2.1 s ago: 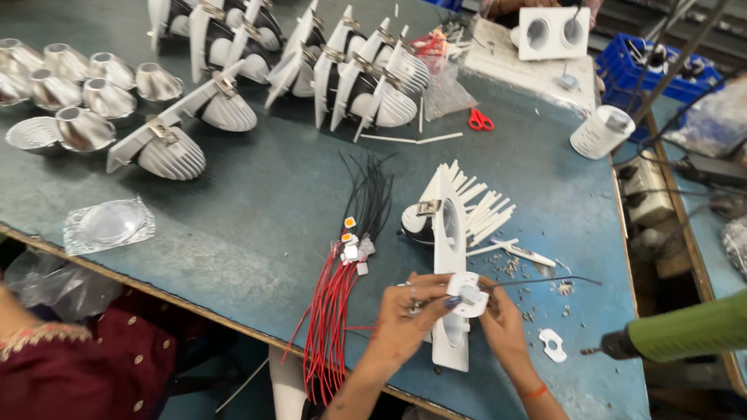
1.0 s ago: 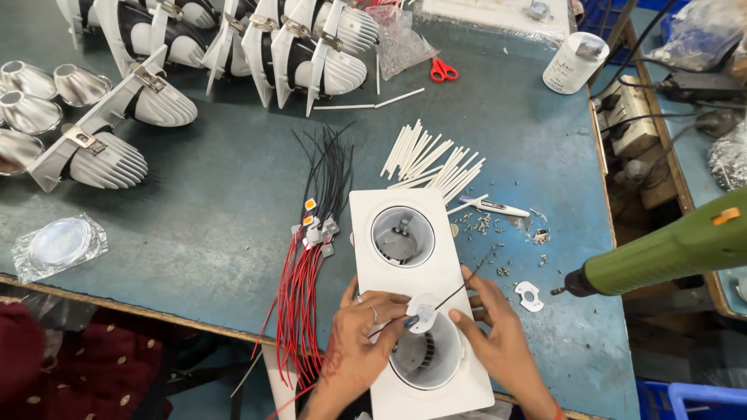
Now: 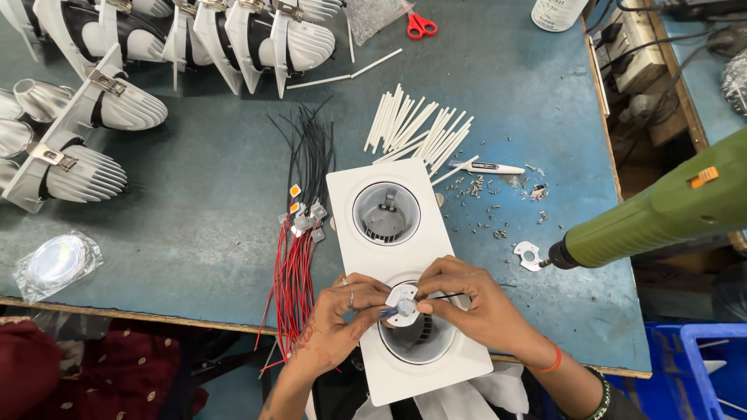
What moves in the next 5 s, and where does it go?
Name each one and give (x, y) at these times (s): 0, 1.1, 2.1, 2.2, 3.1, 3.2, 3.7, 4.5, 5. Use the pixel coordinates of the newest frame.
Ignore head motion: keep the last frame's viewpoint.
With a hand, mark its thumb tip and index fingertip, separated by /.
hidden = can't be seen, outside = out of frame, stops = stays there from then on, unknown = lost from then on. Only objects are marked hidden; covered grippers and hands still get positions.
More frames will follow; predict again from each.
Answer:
white twin-socket light housing: (400, 274) (398, 273) (398, 248) (397, 248) (392, 255) stops
LED chip in white holder with red and black wires: (404, 306) (413, 321) (425, 297) (425, 300) (423, 305) (425, 305) (421, 301) stops
left hand: (389, 313)/(394, 303) (387, 326)/(406, 321) (401, 301)/(414, 295) (398, 302)/(416, 299) (400, 313)/(403, 312) (403, 306)/(399, 305) (398, 313)/(387, 311) (405, 311)/(399, 309) (418, 375)/(413, 328)
right hand: (421, 309)/(414, 300) (433, 323)/(428, 307) (441, 302)/(435, 291) (444, 308)/(435, 298) (452, 318)/(436, 313) (458, 319)/(436, 311) (446, 341)/(433, 310) stops

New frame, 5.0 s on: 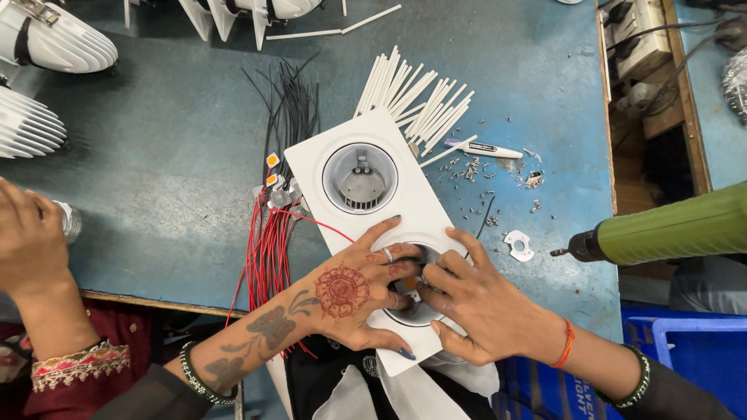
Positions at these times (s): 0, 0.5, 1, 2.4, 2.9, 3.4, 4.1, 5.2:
LED chip in white holder with red and black wires: (410, 283) (413, 283) (411, 286) (412, 284) (418, 271) (421, 268) stops
left hand: (406, 360)/(401, 310) (405, 359)/(390, 301) (407, 361)/(387, 294) (410, 362)/(383, 307) (424, 344)/(401, 294) (438, 343)/(406, 294) (434, 343)/(402, 293) (431, 330)/(409, 285)
right hand: (436, 331)/(428, 296) (429, 335)/(429, 297) (425, 331)/(426, 295) (514, 346)/(529, 362) (449, 310)/(453, 279) (461, 300)/(458, 268) (459, 300)/(456, 269) (518, 218)/(515, 213)

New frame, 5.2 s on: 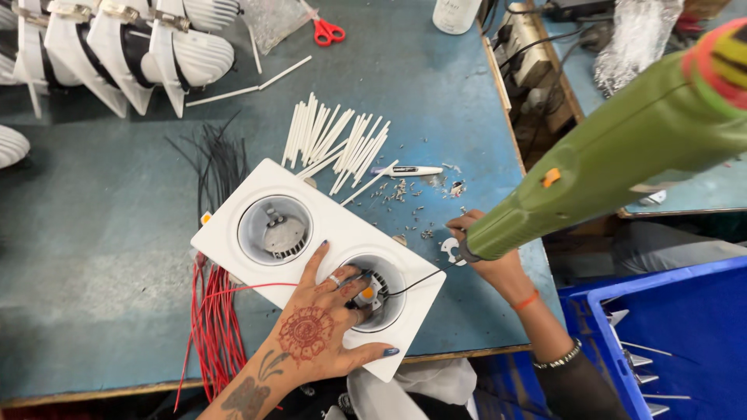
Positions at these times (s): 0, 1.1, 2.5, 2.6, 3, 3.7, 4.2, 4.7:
right hand: (455, 230)/(451, 226) (498, 222)/(500, 207) (423, 205)/(423, 200) (435, 209)/(436, 202) (506, 327)/(501, 313) (400, 298)/(396, 298) stops

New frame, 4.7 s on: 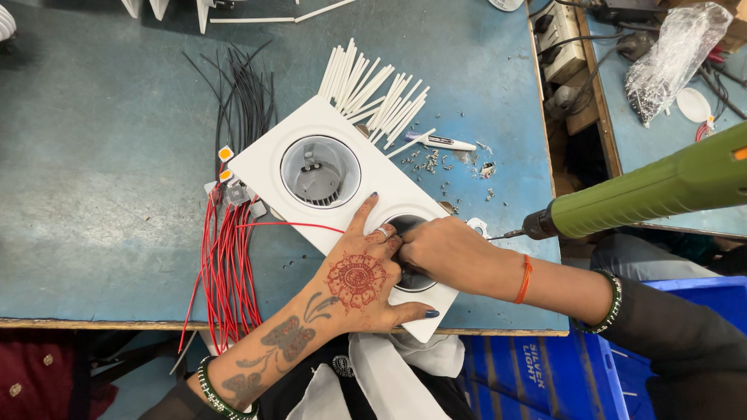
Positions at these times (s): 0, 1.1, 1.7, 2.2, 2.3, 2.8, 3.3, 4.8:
green electric screwdriver: (659, 187) (659, 187) (659, 187) (658, 239) (660, 237) (605, 211) (554, 219) (555, 238)
left hand: (427, 321)/(381, 269) (430, 318)/(383, 269) (430, 320)/(382, 271) (429, 321)/(387, 271) (432, 320)/(390, 275) (432, 320)/(383, 273) (427, 318)/(385, 270) (424, 325)/(381, 288)
right hand: (423, 264)/(424, 264) (439, 296)/(421, 268) (507, 284)/(484, 246) outside/(673, 203) outside/(677, 205) (669, 267)/(541, 203) (597, 261)/(504, 198) (578, 290)/(496, 228)

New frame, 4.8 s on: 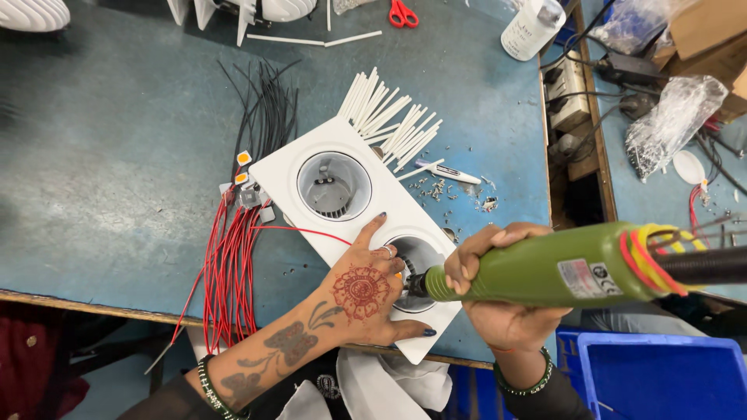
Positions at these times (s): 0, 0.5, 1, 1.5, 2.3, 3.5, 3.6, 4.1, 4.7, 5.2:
green electric screwdriver: (554, 268) (642, 228) (681, 264) stops
left hand: (422, 339)/(382, 300) (424, 335)/(386, 285) (416, 314)/(395, 276) (388, 290)/(389, 279) (389, 289)/(389, 276) (393, 287)/(393, 278) (392, 287)/(394, 277) (394, 290)/(393, 278) (397, 291)/(397, 276) (415, 335)/(397, 289)
right hand: (576, 314)/(501, 250) (663, 302)/(604, 202) (413, 282)/(409, 261) (414, 280)/(412, 261) (428, 289)/(414, 254) (419, 281)/(419, 260) (417, 278)/(422, 261) (415, 280)/(417, 264) (415, 282)/(404, 246) (538, 283)/(545, 291)

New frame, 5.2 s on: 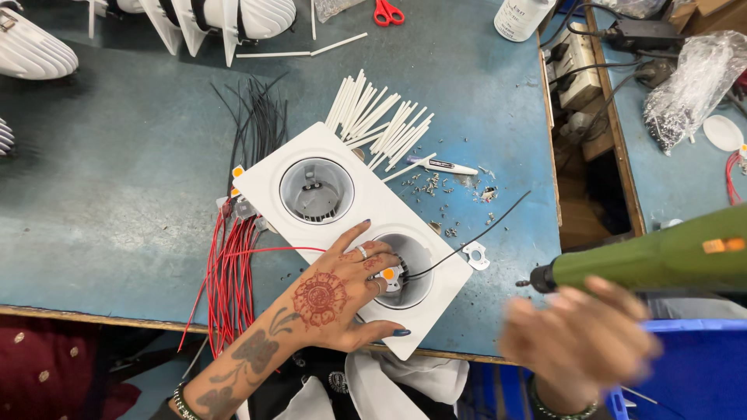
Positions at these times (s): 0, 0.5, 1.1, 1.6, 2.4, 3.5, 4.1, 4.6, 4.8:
left hand: (400, 339)/(383, 292) (399, 359)/(390, 298) (397, 357)/(386, 293) (396, 338)/(382, 268) (401, 349)/(380, 292) (397, 345)/(380, 298) (400, 345)/(377, 293) (400, 350)/(375, 296) (401, 348)/(376, 299)
right hand: (517, 280)/(520, 289) (485, 288)/(490, 298) (437, 280)/(428, 265) (414, 288)/(397, 280) (405, 350)/(393, 278) (400, 353)/(392, 280) (402, 347)/(391, 277) (411, 315)/(396, 272) (450, 282)/(414, 257)

